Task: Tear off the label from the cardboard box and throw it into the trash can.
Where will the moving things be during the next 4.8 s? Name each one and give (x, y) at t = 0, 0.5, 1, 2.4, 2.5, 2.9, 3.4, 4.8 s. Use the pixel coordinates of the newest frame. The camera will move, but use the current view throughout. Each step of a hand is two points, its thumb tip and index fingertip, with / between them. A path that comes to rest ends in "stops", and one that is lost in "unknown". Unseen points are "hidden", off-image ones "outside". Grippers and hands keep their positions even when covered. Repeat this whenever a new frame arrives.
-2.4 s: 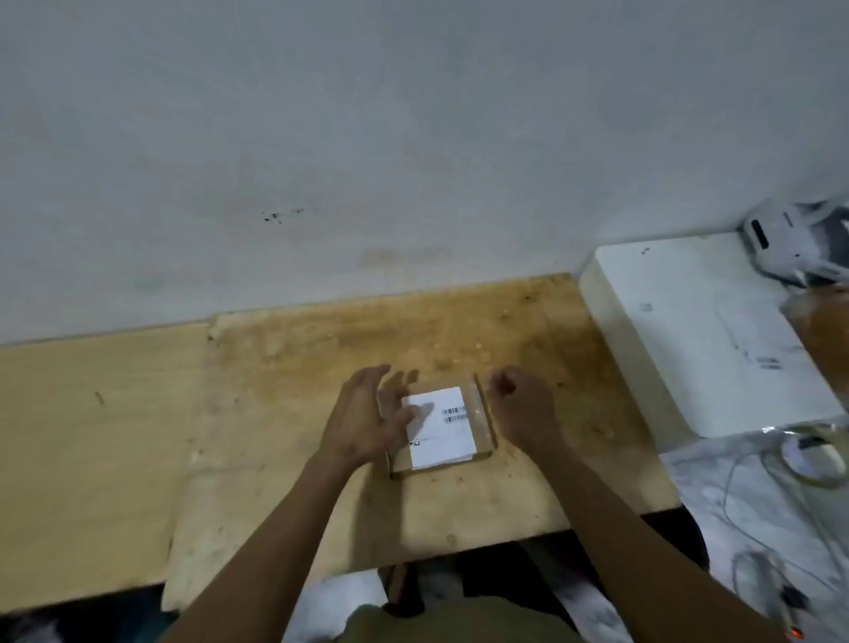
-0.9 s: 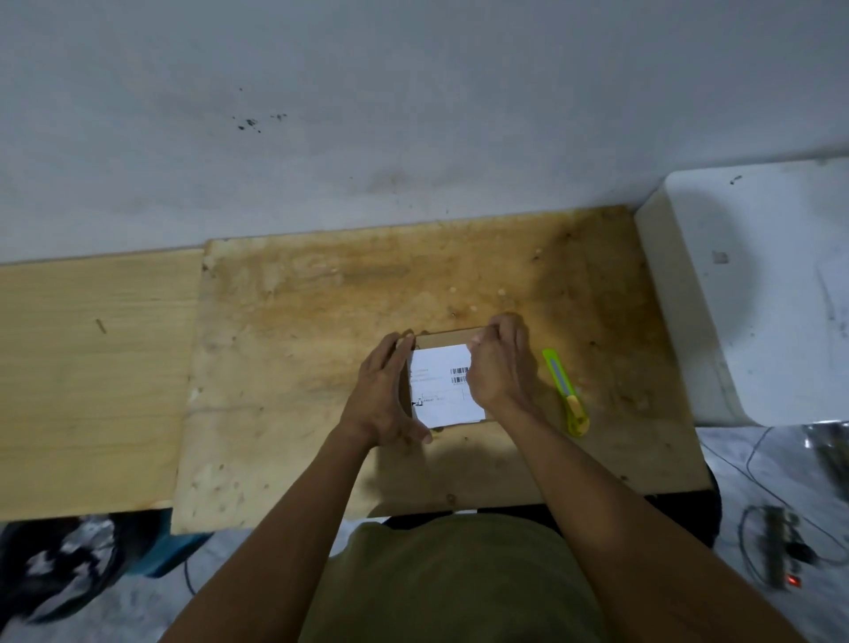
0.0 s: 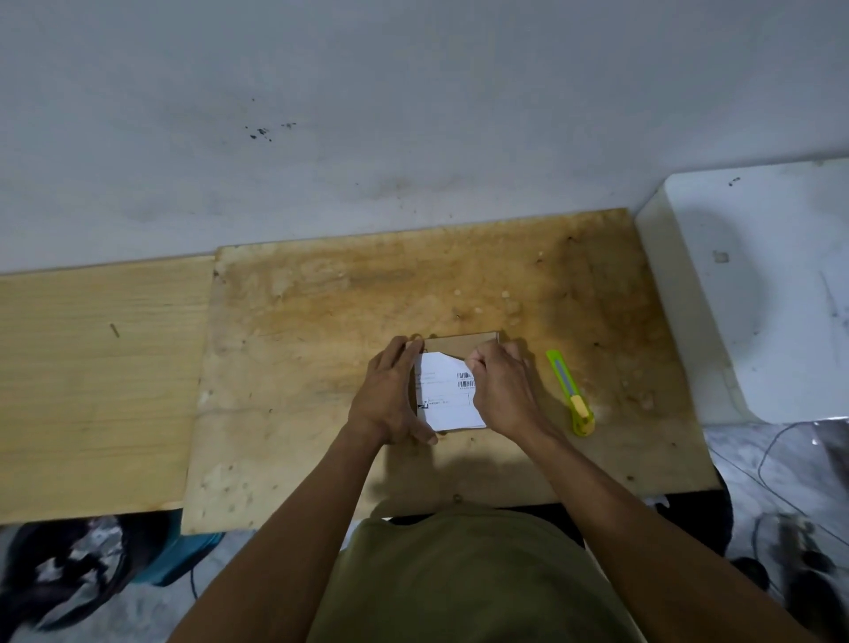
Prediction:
white paper shipping label: (450, 391) (457, 395) (452, 397) (456, 402) (455, 404) (453, 405) (455, 413) (495, 422)
right hand: (483, 366)/(475, 370) (481, 367)/(481, 363) (489, 384)/(481, 382) (475, 370)/(469, 372) (469, 380)/(471, 378) (469, 388)/(474, 390) (472, 400)/(478, 413) (551, 402)/(545, 414)

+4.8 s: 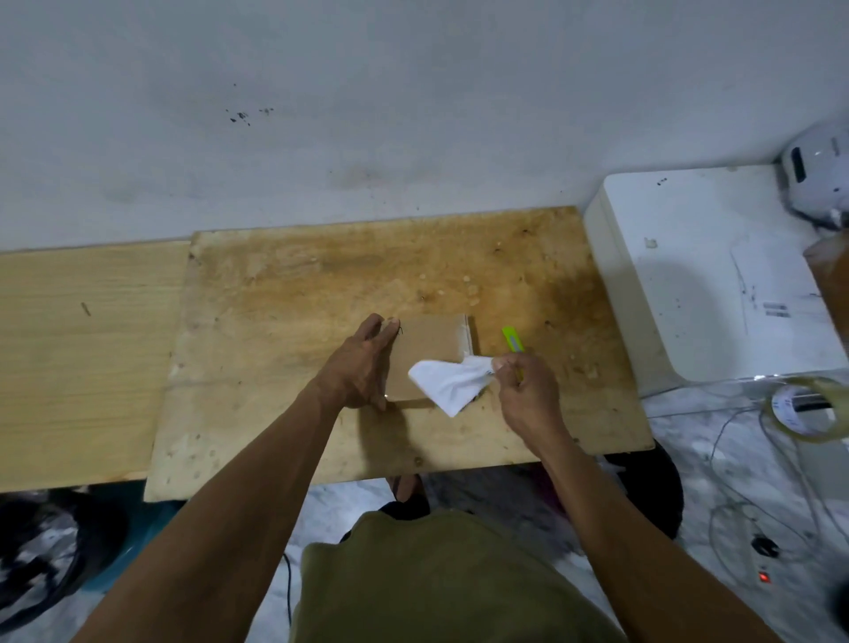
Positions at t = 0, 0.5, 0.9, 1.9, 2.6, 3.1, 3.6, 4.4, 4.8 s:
white paper shipping label: (451, 382) (469, 360) (489, 379) (578, 452) (609, 489) (625, 504) (780, 617) (802, 563) (784, 525)
left hand: (384, 412)/(392, 317) (388, 414)/(391, 317) (477, 380)/(464, 371) (594, 419)/(591, 430) (620, 461)/(625, 470) (633, 482)/(645, 485) (816, 591)/(818, 602) (823, 532)/(812, 538) (795, 503)/(780, 503)
right hand: (500, 361)/(495, 373) (519, 345)/(519, 369) (523, 358)/(522, 384) (627, 437)/(622, 449) (667, 494)/(661, 495) (663, 504)/(658, 505) (838, 609)/(807, 615) outside outside

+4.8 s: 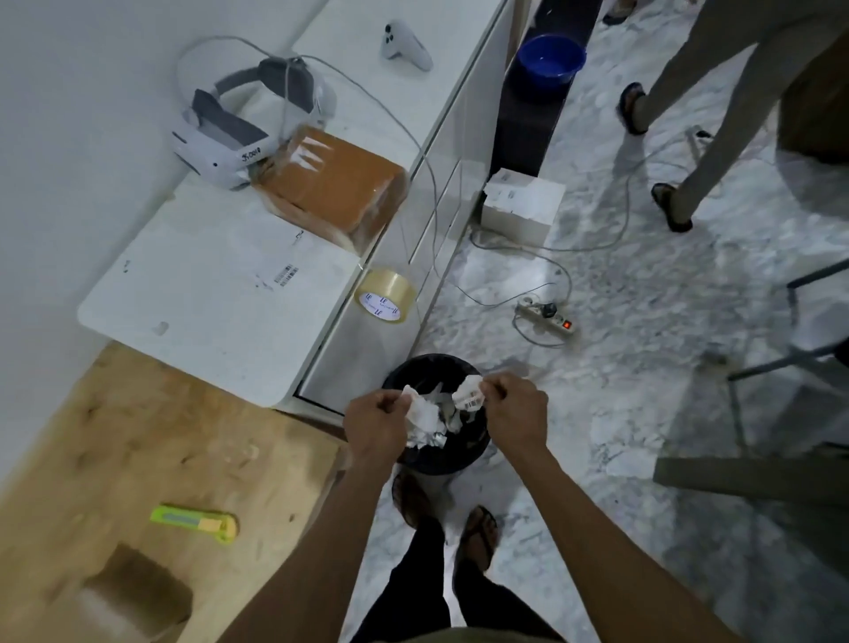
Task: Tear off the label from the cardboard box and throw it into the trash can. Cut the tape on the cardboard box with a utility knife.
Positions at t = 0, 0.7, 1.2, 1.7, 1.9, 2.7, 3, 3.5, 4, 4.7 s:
white paper shipping label: (421, 412) (410, 377) (401, 377) (398, 378) (399, 373) (382, 383) hidden hidden hidden hidden
left hand: (408, 394)/(407, 400) (401, 373)/(398, 374) (401, 379)/(395, 379) (402, 379)/(394, 378) (399, 374)/(392, 371) (381, 383)/(375, 383) (374, 380)/(367, 379) (371, 368)/(364, 366) (409, 474)/(399, 475) outside
right hand: (487, 384)/(484, 389) (452, 367)/(446, 364) (448, 370)/(441, 364) (446, 368)/(447, 368) (438, 363)/(449, 356) (440, 375)/(434, 370) (435, 376)/(435, 361) (432, 356)/(438, 352) (455, 427)/(451, 428) outside

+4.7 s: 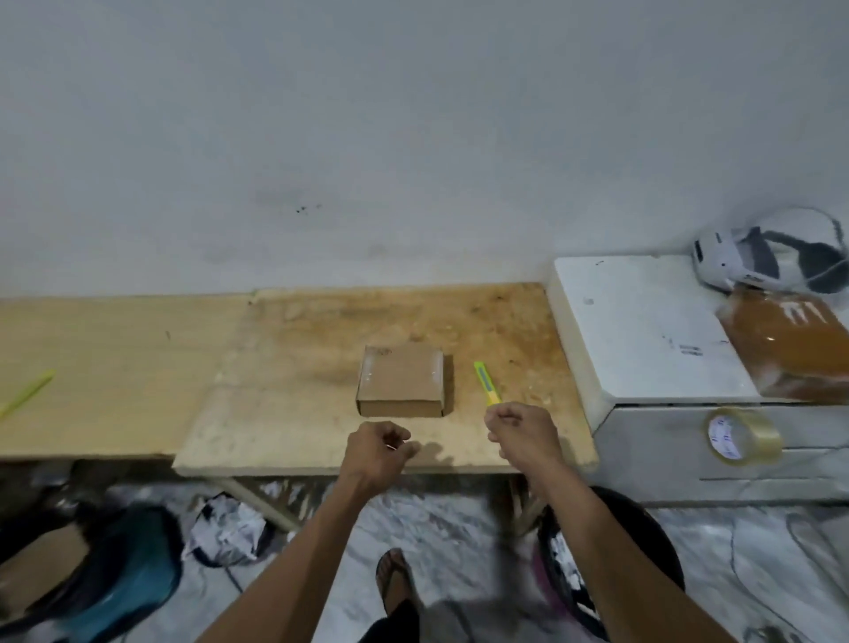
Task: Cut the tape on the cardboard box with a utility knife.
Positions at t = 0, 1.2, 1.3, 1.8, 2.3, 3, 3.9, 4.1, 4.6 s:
yellow-green utility knife: (487, 384) (487, 384) (483, 376) (483, 384) (467, 364) (457, 368) (445, 362) (445, 364) (444, 372)
left hand: (417, 443)/(407, 442) (407, 401)/(408, 337) (409, 404)/(411, 337) (412, 402)/(409, 338) stops
right hand: (486, 416)/(485, 418) (468, 367)/(469, 362) (475, 373)/(479, 365) (479, 385)/(485, 380) (452, 357)/(459, 347) (455, 362)/(462, 344) (444, 365)/(453, 341) (443, 370)/(452, 342) (441, 377)/(448, 351)

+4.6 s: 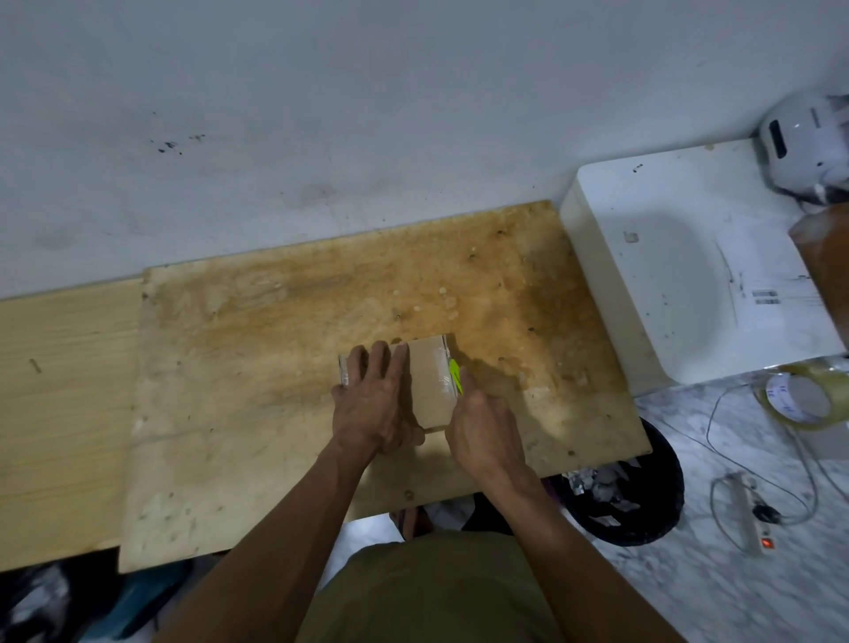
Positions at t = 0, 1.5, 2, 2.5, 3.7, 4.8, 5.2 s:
small flat brown cardboard box: (405, 387) (405, 387) (406, 385) (396, 393) (389, 396) (395, 393) (396, 393)
yellow-green utility knife: (456, 378) (495, 350) (416, 313) (422, 319) (451, 375) (368, 337) (361, 338)
left hand: (421, 441)/(400, 346) (420, 434)/(400, 344) (423, 401)/(345, 364) (377, 403)/(334, 418) (405, 476)/(352, 361) (393, 449)/(355, 361) (401, 445)/(354, 361)
right hand: (464, 407)/(464, 361) (486, 361)/(491, 384) (410, 343)/(438, 340) (416, 353)/(439, 355) (426, 390)/(441, 410) (386, 334)/(377, 328) (378, 335)/(370, 328)

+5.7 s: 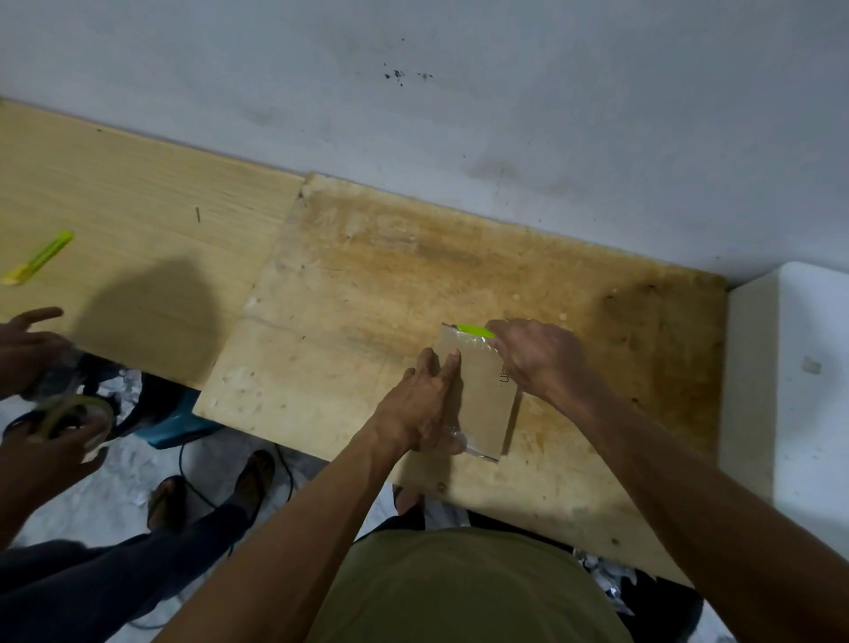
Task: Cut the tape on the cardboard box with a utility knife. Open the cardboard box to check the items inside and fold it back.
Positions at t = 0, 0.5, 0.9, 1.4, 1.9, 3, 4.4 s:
yellow-green utility knife: (476, 331) (478, 331) (481, 333) (520, 344) (538, 351) (581, 357) (570, 425)
left hand: (461, 445)/(454, 346) (459, 443)/(455, 349) (461, 447)/(455, 349) (455, 442)/(456, 347) (452, 437)/(459, 353) (457, 450)/(469, 360) (443, 392)/(434, 382)
right hand: (494, 336)/(490, 327) (494, 332)/(491, 324) (495, 334)/(498, 327) (533, 348)/(539, 342) (553, 357)/(560, 356) (587, 364)/(585, 355) (448, 442)/(506, 393)

